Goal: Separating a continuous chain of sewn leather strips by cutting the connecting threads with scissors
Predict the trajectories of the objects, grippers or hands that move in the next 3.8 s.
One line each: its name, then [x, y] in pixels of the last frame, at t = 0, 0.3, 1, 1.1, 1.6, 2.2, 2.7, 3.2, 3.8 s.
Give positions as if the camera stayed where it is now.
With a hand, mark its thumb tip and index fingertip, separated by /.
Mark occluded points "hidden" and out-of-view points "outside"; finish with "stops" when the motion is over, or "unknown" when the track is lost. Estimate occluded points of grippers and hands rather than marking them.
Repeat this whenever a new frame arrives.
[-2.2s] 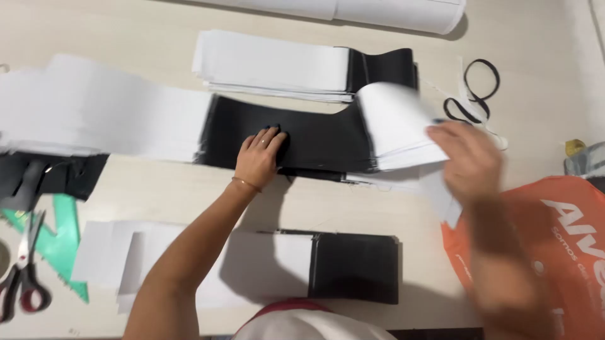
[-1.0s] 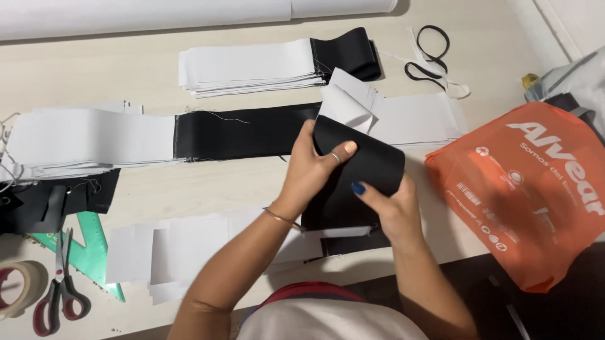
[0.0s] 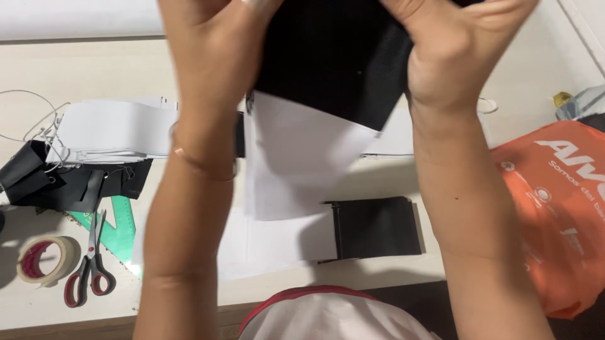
bunch of black-and-white sewn strips: [326, 76] [342, 64] [307, 33] [315, 33] [324, 60] stops
bunch of black-and-white sewn strips: [238, 134] [238, 134] [238, 134] [238, 134] [238, 134] [238, 134] [238, 134] [320, 78] [316, 90]
left hand: [286, 53]/outside [295, 182]/[298, 170] [228, 45]/[216, 48] [243, 37]/[234, 37] [262, 60]/[244, 52] [339, 156]/[339, 138] [344, 155]/[345, 144] [351, 119]/[352, 122] [354, 137]/[355, 135]

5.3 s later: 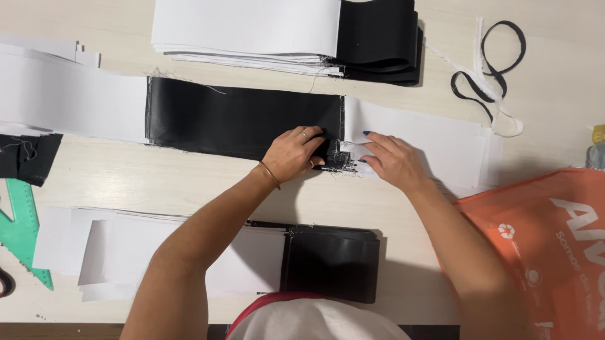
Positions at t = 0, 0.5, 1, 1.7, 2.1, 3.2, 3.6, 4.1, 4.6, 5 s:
bunch of black-and-white sewn strips: [244, 119] [244, 118] [249, 120] [254, 118] [253, 115] [269, 117] [257, 121] stops
left hand: [325, 161]/[320, 141] [321, 137]/[318, 137] [327, 161]/[322, 144] [330, 141]/[325, 138] [333, 128]/[329, 129] [347, 159]/[347, 135] [334, 140]/[333, 141] [326, 159]/[326, 146] [328, 159]/[327, 147] [328, 151]/[327, 145]
right hand: [363, 156]/[367, 146] [381, 141]/[376, 138] [380, 148]/[380, 147] [377, 156]/[380, 138] [376, 146]/[382, 132] [377, 157]/[383, 141] [397, 153]/[389, 155] [378, 164]/[378, 153] [379, 162]/[378, 158] [390, 151]/[387, 146]

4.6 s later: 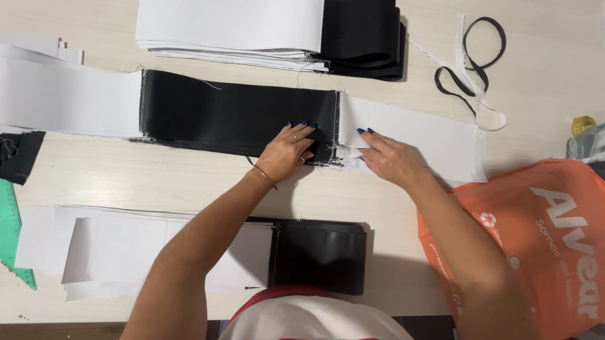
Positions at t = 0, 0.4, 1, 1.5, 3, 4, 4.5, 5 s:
left hand: [315, 153]/[314, 141] [314, 145]/[313, 139] [319, 126]/[316, 126] [316, 150]/[316, 143] [314, 133]/[316, 133] [317, 147]/[311, 145] [322, 130]/[314, 131] [317, 121]/[315, 120]
right hand: [365, 155]/[364, 150] [375, 143]/[372, 138] [373, 143]/[362, 141] [362, 155]/[365, 148] [378, 141]/[375, 141] [357, 156]/[362, 152] [370, 135]/[379, 136] [384, 129]/[386, 131]

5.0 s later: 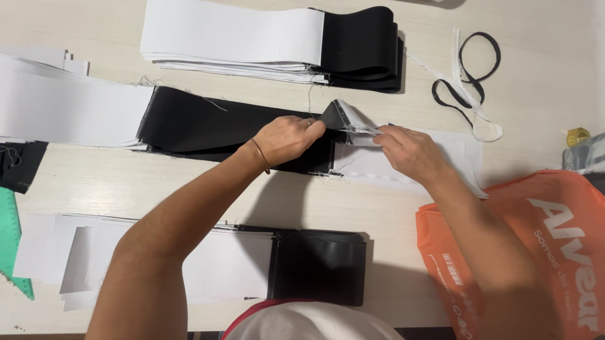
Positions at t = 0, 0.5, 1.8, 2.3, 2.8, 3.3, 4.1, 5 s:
bunch of black-and-white sewn strips: [241, 125] [243, 128] [240, 127] [241, 125] [246, 129] [243, 127] [355, 225] [261, 267]
left hand: [316, 133]/[314, 132] [315, 152]/[317, 149] [315, 146]/[311, 146] [316, 120]/[318, 114] [323, 167]/[320, 151] [324, 141]/[321, 143] [338, 244]/[328, 224] [262, 294]/[239, 275]
right hand: [381, 141]/[384, 142] [356, 169]/[364, 160] [364, 153]/[368, 153] [374, 138]/[369, 131] [373, 159]/[366, 152] [366, 160]/[364, 134] [430, 141]/[424, 90] [299, 286]/[299, 245]

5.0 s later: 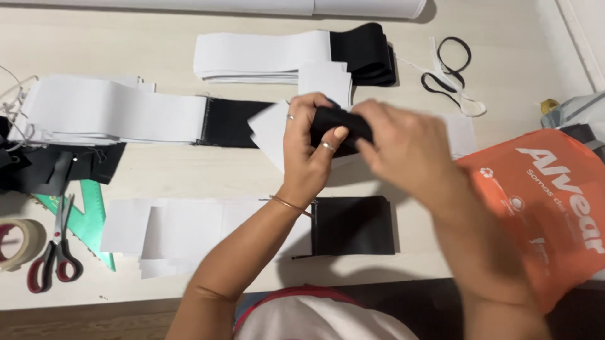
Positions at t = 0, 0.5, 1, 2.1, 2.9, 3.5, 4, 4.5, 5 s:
bunch of black-and-white sewn strips: [338, 123] [336, 32] [307, 2] [298, 45] [307, 47] [317, 49] [313, 43] [318, 49] [318, 49]
left hand: [345, 126]/[329, 122] [272, 117]/[278, 89] [196, 51]/[187, 49] [224, 37]/[226, 31] [242, 40]/[244, 32] [257, 30]/[254, 29] [301, 64]/[298, 42] [318, 154]/[323, 135] [334, 148]/[333, 130]

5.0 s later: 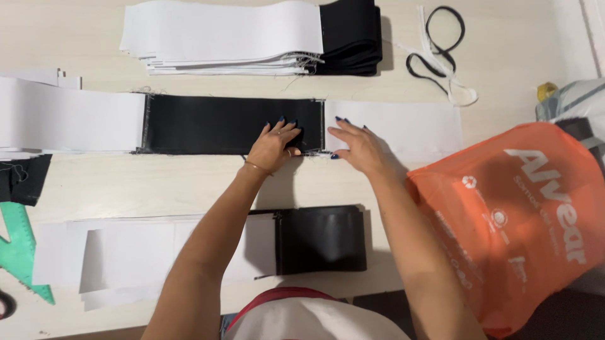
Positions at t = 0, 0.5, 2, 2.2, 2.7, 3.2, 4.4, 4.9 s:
left hand: [301, 154]/[300, 131] [322, 156]/[323, 130] [293, 141]/[311, 135] [304, 148]/[312, 136] [309, 155]/[311, 135] [308, 130]/[307, 126] [318, 135]/[316, 127] [321, 126]/[318, 125]
right hand: [337, 155]/[329, 131] [336, 154]/[332, 134] [341, 146]/[337, 139] [342, 144]/[337, 139] [343, 140]/[339, 138] [347, 127]/[347, 129] [353, 124]/[355, 125] [355, 117]/[356, 121]

